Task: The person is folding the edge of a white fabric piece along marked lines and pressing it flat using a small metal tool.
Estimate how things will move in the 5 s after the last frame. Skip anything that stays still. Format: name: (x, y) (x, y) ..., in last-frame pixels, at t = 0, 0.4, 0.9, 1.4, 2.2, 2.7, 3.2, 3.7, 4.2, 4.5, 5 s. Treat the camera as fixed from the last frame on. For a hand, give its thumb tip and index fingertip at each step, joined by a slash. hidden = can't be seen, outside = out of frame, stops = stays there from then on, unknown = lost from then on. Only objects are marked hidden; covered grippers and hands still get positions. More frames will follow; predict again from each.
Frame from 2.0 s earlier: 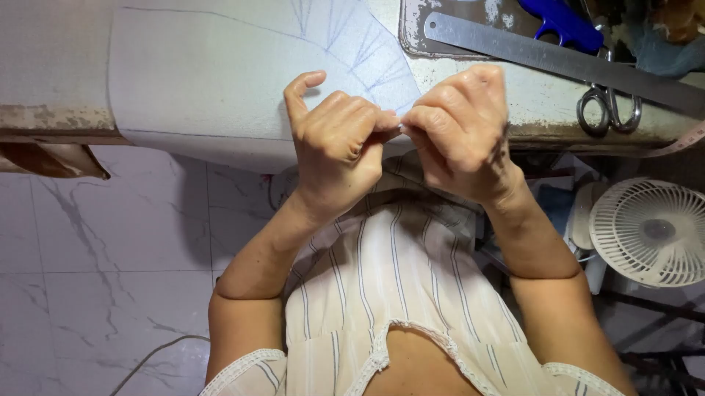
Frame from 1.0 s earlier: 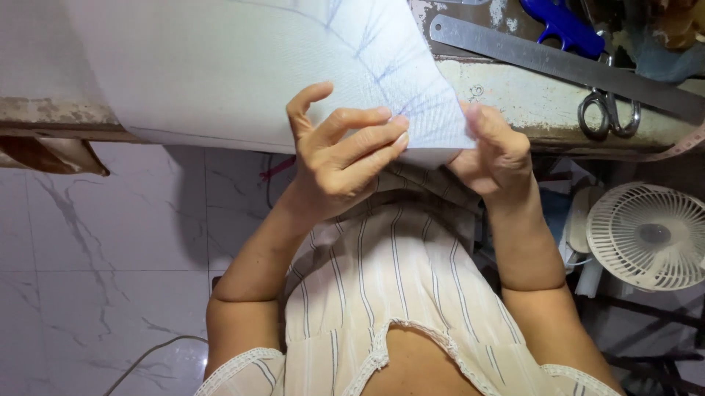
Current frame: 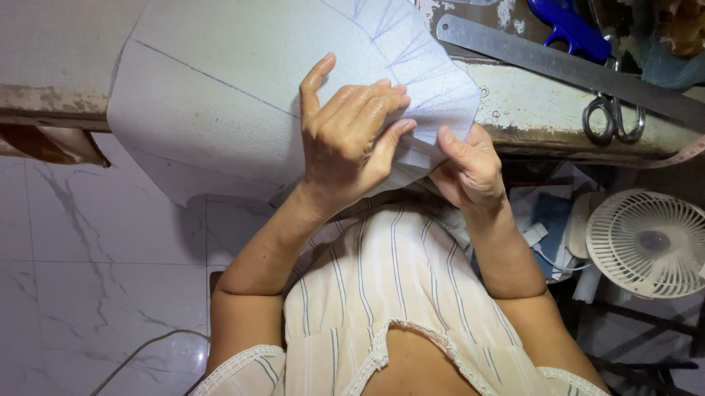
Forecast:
white fabric piece with blue marked lines: (264, 75) (260, 71) (259, 64) (268, 62) (264, 62) (266, 61) (262, 61) (264, 61) stops
left hand: (412, 108)/(406, 105) (412, 105)/(403, 112) (404, 107)/(405, 117) (409, 106)/(408, 119) (407, 108)/(406, 119) (409, 105)/(404, 119) (408, 104)/(403, 121) (405, 103)/(404, 122) (423, 118)/(405, 105) (422, 105)/(408, 109) (385, 107)/(403, 117)
right hand: (443, 129)/(417, 105) (443, 133)/(416, 107) (449, 129)/(481, 87) (450, 118)/(452, 102) (449, 109)/(448, 108) (450, 103)/(446, 104) (455, 106)/(449, 101) (439, 111)/(445, 106) (437, 100)/(440, 111) (441, 100)/(440, 112) (434, 106)/(438, 105)

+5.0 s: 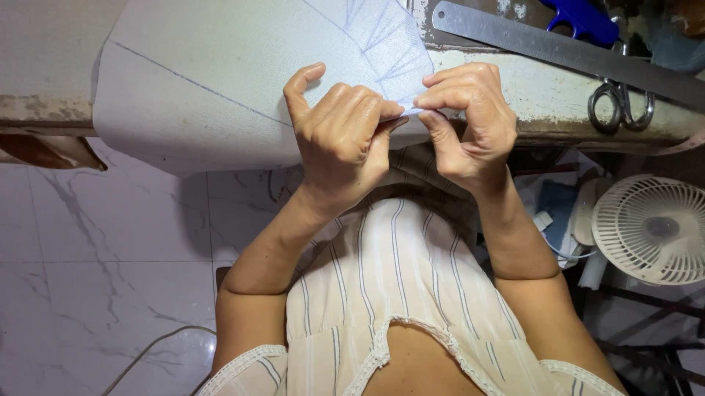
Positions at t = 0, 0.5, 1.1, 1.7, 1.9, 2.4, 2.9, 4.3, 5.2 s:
white fabric piece with blue marked lines: (242, 73) (248, 69) (250, 71) (235, 69) (256, 69) (254, 81) (240, 90) (248, 80) (250, 82)
left hand: (370, 110)/(389, 119) (372, 108)/(387, 126) (386, 117)/(387, 139) (364, 129)/(389, 139) (397, 150)/(412, 151) (415, 128)/(391, 105) (411, 111)/(398, 99) (407, 104)/(397, 116) (412, 107)/(400, 116)
right hand: (420, 108)/(425, 106) (418, 113)/(422, 117) (423, 117)/(420, 134) (457, 133)/(445, 103) (512, 90)/(448, 58) (437, 130)/(411, 108) (437, 130)/(412, 104) (441, 119)/(447, 107) (440, 115)/(448, 114)

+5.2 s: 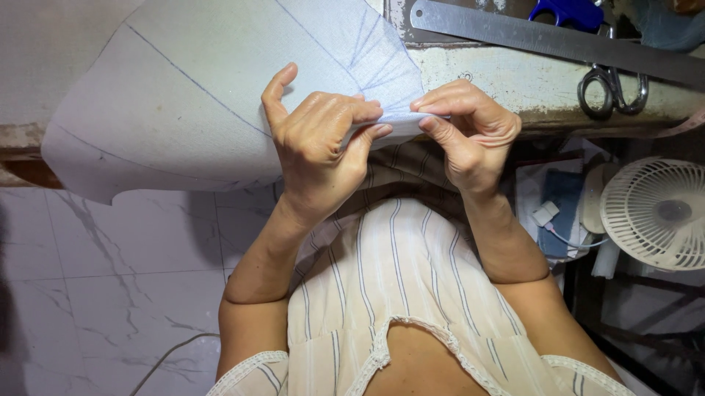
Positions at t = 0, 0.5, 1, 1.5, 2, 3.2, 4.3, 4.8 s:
white fabric piece with blue marked lines: (225, 97) (211, 102) (212, 102) (214, 97) (210, 94) (212, 100) (229, 88) (234, 75)
left hand: (388, 109)/(376, 120) (388, 123)/(370, 118) (388, 112)/(374, 126) (351, 115)/(375, 131) (360, 117)/(374, 134) (357, 115)/(360, 143) (347, 110)/(360, 125) (340, 96)/(350, 131)
right hand: (418, 115)/(426, 113) (416, 114)/(423, 117) (416, 117)/(426, 119) (415, 114)/(423, 114) (399, 131)/(414, 124) (402, 120)/(401, 132) (412, 110)/(426, 116) (411, 118)/(427, 118)

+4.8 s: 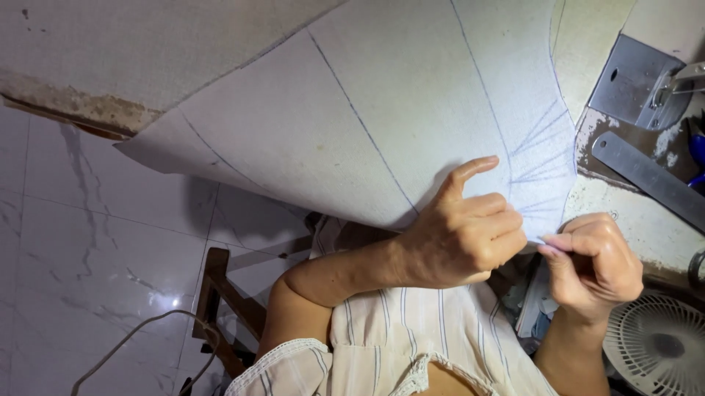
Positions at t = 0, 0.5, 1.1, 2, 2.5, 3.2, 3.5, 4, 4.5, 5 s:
white fabric piece with blue marked lines: (369, 119) (366, 115) (367, 118) (397, 148) (415, 185) (413, 166) (407, 169) (378, 162) (368, 153) (373, 158)
left hand: (502, 210)/(494, 243) (497, 210)/(491, 240) (483, 214)/(490, 241) (550, 259)/(537, 259) (585, 319)/(542, 304) (576, 268)/(576, 247) (577, 266)/(581, 257) (563, 251)/(562, 256) (548, 224)/(545, 231) (550, 226)/(544, 225)
right hand: (536, 236)/(551, 241) (528, 227)/(528, 229) (535, 237)/(542, 239) (606, 268)/(632, 202) (557, 300)/(541, 249) (549, 270)/(539, 217) (555, 265)/(540, 215) (560, 264)/(543, 214) (554, 238)/(572, 229) (550, 234)/(568, 231)

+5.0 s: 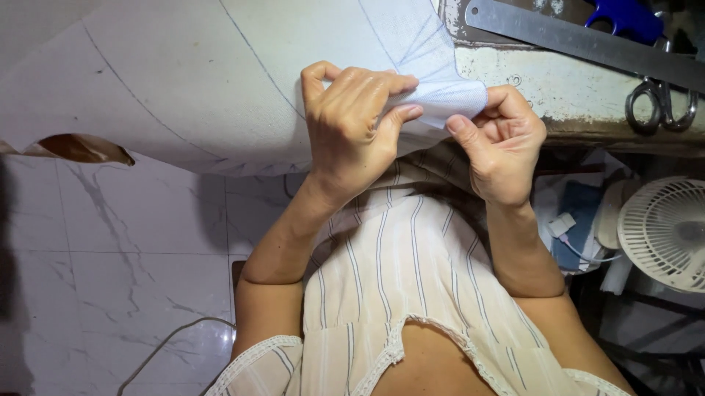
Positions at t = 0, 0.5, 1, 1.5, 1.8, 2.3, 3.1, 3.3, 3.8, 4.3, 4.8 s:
white fabric piece with blue marked lines: (245, 81) (239, 74) (245, 60) (246, 56) (245, 56) (245, 57) (249, 61) (247, 61) (246, 60) (249, 62) (255, 58)
left hand: (425, 97)/(409, 93) (422, 93)/(415, 100) (417, 89)/(416, 111) (420, 93)/(413, 114) (419, 93)/(413, 113) (419, 91)/(412, 114) (426, 87)/(415, 116) (425, 88)/(414, 113) (423, 89)/(412, 113) (421, 85)/(418, 108) (406, 93)/(403, 126)
right hand: (451, 115)/(468, 107) (448, 117)/(466, 113) (458, 116)/(492, 71) (454, 107)/(463, 95) (453, 104)/(462, 99) (453, 101)/(461, 103) (434, 102)/(455, 104) (436, 105)/(455, 96) (439, 97)/(451, 98) (442, 92)/(446, 104) (432, 99)/(442, 107)

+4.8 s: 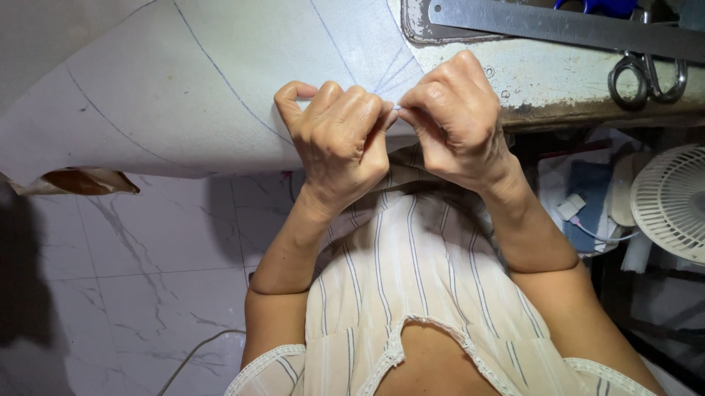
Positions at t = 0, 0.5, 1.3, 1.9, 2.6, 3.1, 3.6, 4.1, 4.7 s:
white fabric piece with blue marked lines: (215, 88) (207, 87) (209, 86) (203, 79) (217, 97) (219, 103) (215, 100) (213, 90) (212, 84)
left hand: (369, 102)/(369, 135) (370, 99)/(365, 128) (359, 113)/(368, 136) (379, 145)/(393, 127) (390, 113)/(375, 97) (385, 116)/(379, 110) (382, 108)/(374, 116) (381, 102)/(377, 119) (378, 101)/(378, 118)
right hand: (393, 105)/(407, 110) (412, 102)/(426, 109) (402, 115)/(420, 121) (441, 107)/(395, 96) (412, 129)/(385, 103) (409, 129)/(388, 101) (408, 129)/(388, 104) (418, 124)/(457, 84) (424, 108)/(434, 88)

